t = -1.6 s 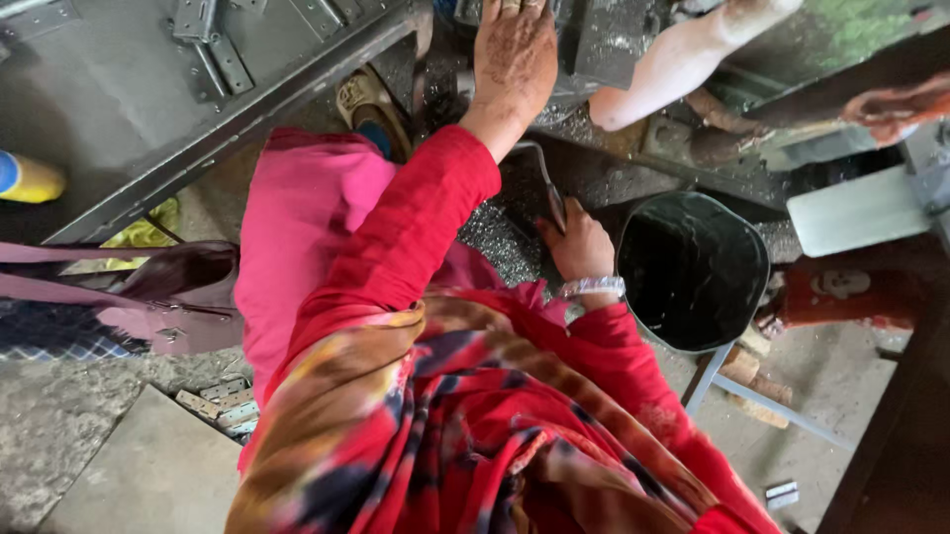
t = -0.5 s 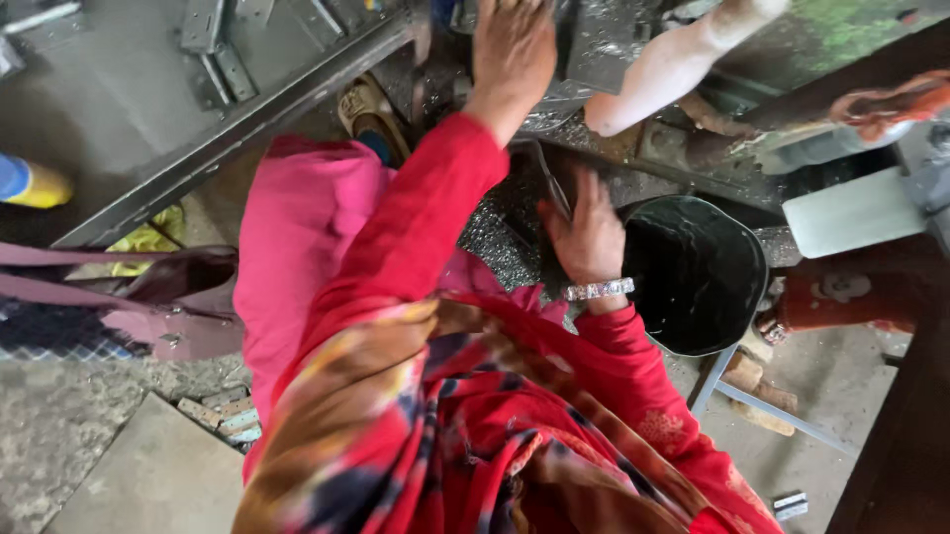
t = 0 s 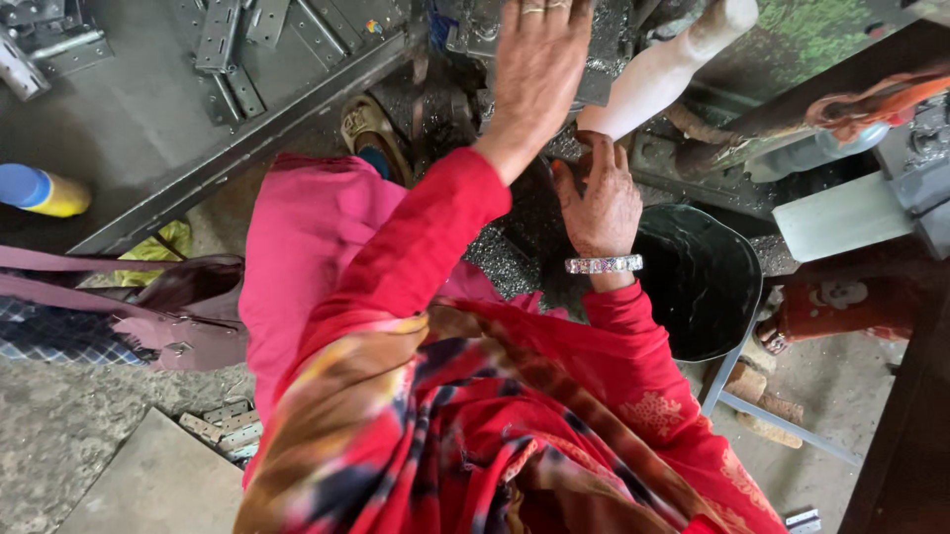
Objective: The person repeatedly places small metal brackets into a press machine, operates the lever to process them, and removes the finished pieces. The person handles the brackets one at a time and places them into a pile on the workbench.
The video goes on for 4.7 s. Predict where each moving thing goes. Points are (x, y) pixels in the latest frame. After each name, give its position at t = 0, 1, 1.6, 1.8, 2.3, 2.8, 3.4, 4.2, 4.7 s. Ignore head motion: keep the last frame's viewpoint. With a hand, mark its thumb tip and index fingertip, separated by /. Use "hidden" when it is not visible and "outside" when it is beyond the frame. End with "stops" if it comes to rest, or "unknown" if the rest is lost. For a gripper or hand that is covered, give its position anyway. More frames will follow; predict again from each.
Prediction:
bent metal press lever: (548, 195) (546, 203) (547, 194) (541, 209) (541, 209) (539, 201) (530, 162) stops
perforated steel hinge: (269, 19) (269, 19) (269, 19) (269, 19) (269, 19) hidden hidden (279, 2) (264, 14)
perforated steel hinge: hidden (542, 35) (541, 32) hidden hidden hidden outside stops
left hand: (560, 36)/(564, 9) (534, 76)/(526, 50) (532, 69)/(526, 53) (536, 54)/(531, 32) (540, 38)/(533, 10) unknown
right hand: (557, 163)/(587, 130) (539, 214)/(561, 211) (539, 213)/(566, 206) (536, 216)/(559, 209) (529, 225)/(555, 217) (528, 223)/(550, 218) (545, 137)/(558, 118) (541, 147)/(560, 135) (540, 156)/(561, 143)

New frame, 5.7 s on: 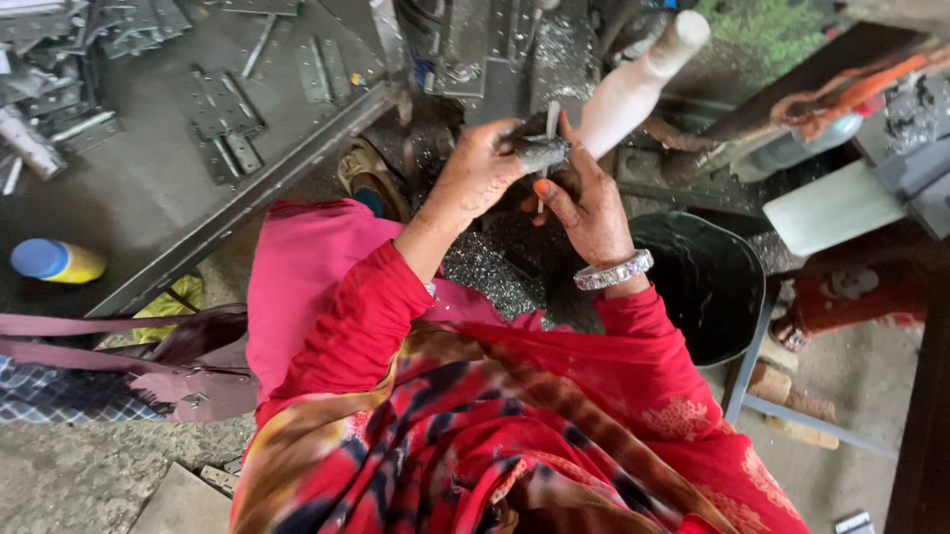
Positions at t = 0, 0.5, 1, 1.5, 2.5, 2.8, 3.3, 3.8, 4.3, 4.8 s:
bent metal press lever: (516, 185) (516, 185) (516, 185) (516, 185) (531, 197) (531, 199) (536, 206) (533, 208) stops
perforated steel hinge: (546, 160) (553, 164) (548, 168) (560, 150) (511, 78) (510, 82) (505, 79) hidden hidden hidden
left hand: (548, 152)/(553, 126) (555, 161)/(558, 149) (534, 156)/(541, 144) (530, 179)/(555, 140) (508, 120)/(497, 105) (508, 118)/(499, 88) (505, 111)/(494, 85) (507, 91)/(495, 67) (501, 85)/(495, 59) (499, 92)/(498, 71)
right hand: (542, 186)/(565, 122) (552, 181)/(544, 148) (578, 179)/(567, 143) (591, 169)/(578, 142) (529, 227)/(552, 189) (532, 231)/(550, 188) (532, 239)/(551, 213) (526, 238)/(551, 228) stops

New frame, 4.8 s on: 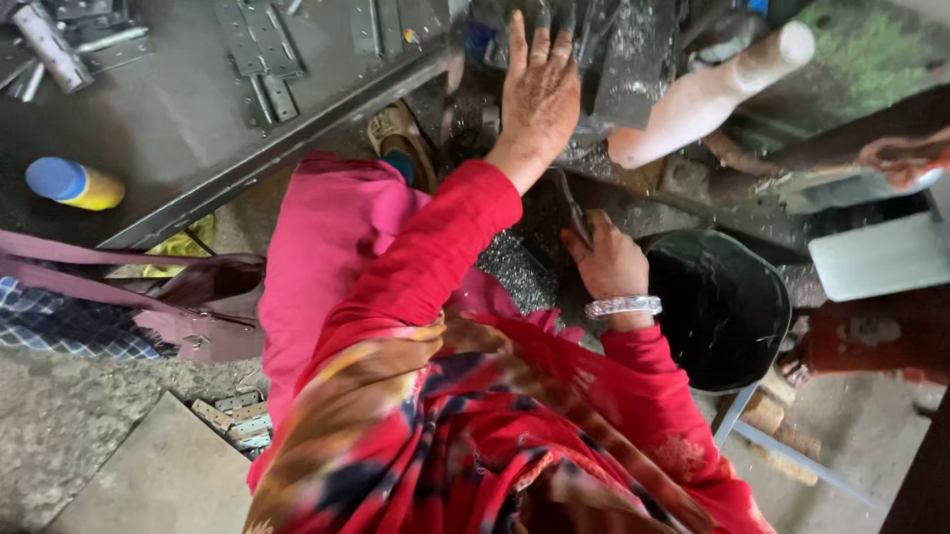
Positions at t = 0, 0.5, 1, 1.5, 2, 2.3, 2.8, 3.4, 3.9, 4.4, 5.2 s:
bent metal press lever: (574, 212) (569, 227) (565, 242) (556, 243) (582, 199) (582, 197) (584, 198) (580, 205) (570, 221) stops
perforated steel hinge: hidden hidden hidden hidden (574, 100) (578, 93) (584, 83) (577, 45) (581, 48) (582, 35) hidden
left hand: (567, 76)/(569, 52) (568, 71)/(562, 39) (567, 72)/(563, 39) (573, 55)/(570, 32) (543, 139)/(553, 110) (596, 62)/(601, 41) (571, 106)/(561, 69) (566, 78)/(558, 51) (566, 87)/(563, 57) (570, 77)/(567, 46) (573, 44)/(571, 17)
right hand: (561, 242)/(589, 227) (559, 244)/(584, 235) (556, 252)/(581, 243) (548, 261)/(571, 254) (589, 200)/(613, 172) (588, 198)/(607, 181) (585, 200)/(603, 184) (572, 212)/(594, 192) (554, 242)/(589, 230) stops

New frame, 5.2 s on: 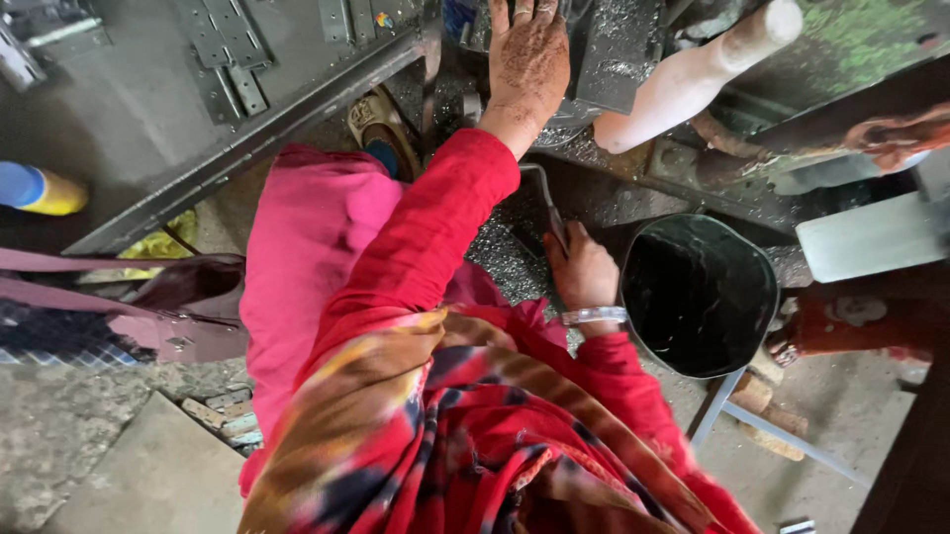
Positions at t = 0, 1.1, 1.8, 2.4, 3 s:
bent metal press lever: (554, 220) (544, 193) (568, 207) (564, 208) (560, 222)
perforated steel hinge: (347, 19) (345, 0) (374, 64) (573, 98) (574, 61)
left hand: (558, 36)/(556, 9) (367, 34)/(342, 4) (377, 74)/(381, 39) (550, 126)/(544, 92) (550, 95)/(546, 63)
right hand: (545, 237)/(570, 226) (563, 192)/(578, 184) (557, 216)/(580, 202) (544, 233)/(581, 205) (542, 246)/(575, 237)

